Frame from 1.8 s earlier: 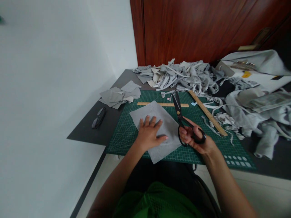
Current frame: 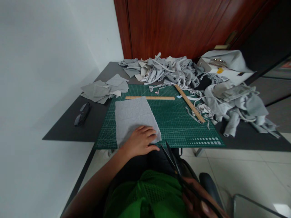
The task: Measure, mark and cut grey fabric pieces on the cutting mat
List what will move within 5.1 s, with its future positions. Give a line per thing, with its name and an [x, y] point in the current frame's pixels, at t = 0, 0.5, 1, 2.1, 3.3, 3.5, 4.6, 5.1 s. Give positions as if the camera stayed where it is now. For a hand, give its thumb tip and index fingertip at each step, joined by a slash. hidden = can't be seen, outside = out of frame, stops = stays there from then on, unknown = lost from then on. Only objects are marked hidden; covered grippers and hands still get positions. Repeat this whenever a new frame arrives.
black tailor scissors: hidden hidden [178, 171] [174, 167] [174, 169] [174, 169] [174, 168] [171, 162]

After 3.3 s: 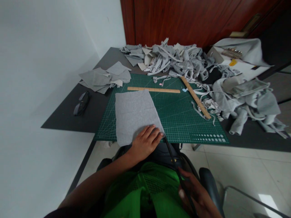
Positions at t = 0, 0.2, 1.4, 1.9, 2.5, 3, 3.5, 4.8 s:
black tailor scissors: [175, 163] [175, 163] [176, 162] [173, 157] [170, 154] [170, 153] hidden [170, 155]
left hand: [157, 140]/[161, 135] [158, 140]/[161, 135] [161, 144]/[161, 136] [163, 145]/[161, 137] [163, 143]/[161, 140] stops

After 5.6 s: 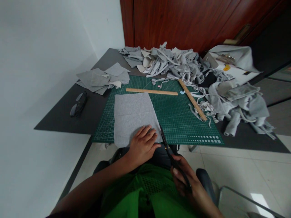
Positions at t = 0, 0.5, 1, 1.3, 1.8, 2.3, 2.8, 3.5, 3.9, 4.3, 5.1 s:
left hand: [160, 144]/[158, 137] [159, 142]/[159, 142] stops
right hand: [174, 166]/[171, 159] [174, 170]/[171, 163] [170, 162]/[168, 156] [170, 166]/[169, 159] [167, 161]/[166, 155] [166, 162]/[165, 155] stops

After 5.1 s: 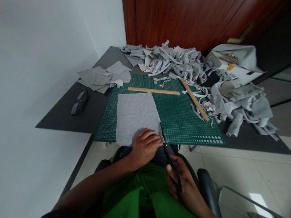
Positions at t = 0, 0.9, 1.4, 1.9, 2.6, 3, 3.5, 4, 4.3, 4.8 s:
black tailor scissors: [165, 148] [169, 153] [169, 151] [168, 146] stops
grey square fabric piece: [138, 118] [141, 122] stops
left hand: [162, 143]/[163, 142] [166, 149]/[165, 148] stops
right hand: [168, 164]/[166, 157] [178, 169]/[173, 161] [176, 166]/[172, 158] [173, 159]/[170, 153] [170, 157]/[169, 151] [169, 158]/[168, 151] [169, 158]/[168, 152] stops

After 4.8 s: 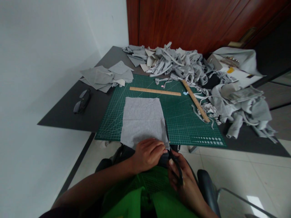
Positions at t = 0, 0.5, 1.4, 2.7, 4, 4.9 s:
left hand: [167, 150]/[166, 149] [167, 150]/[166, 149] [166, 150]/[165, 149] [166, 150]/[165, 150] [159, 140]/[162, 141] [161, 136]/[166, 123]
right hand: [170, 160]/[169, 153] [171, 161]/[170, 153] [171, 163]/[170, 156] [171, 164]/[170, 156] [177, 168]/[173, 160] [176, 165]/[173, 158]

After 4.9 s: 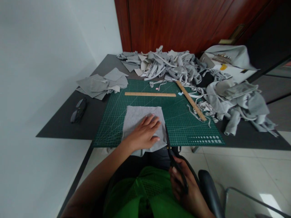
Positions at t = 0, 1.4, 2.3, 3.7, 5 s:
black tailor scissors: [170, 150] [170, 152] [170, 153] [171, 152] [167, 144]
right hand: [173, 168]/[171, 160] [174, 171]/[173, 164] [173, 169]/[172, 163] [178, 169]/[175, 163] [169, 160]/[169, 153]

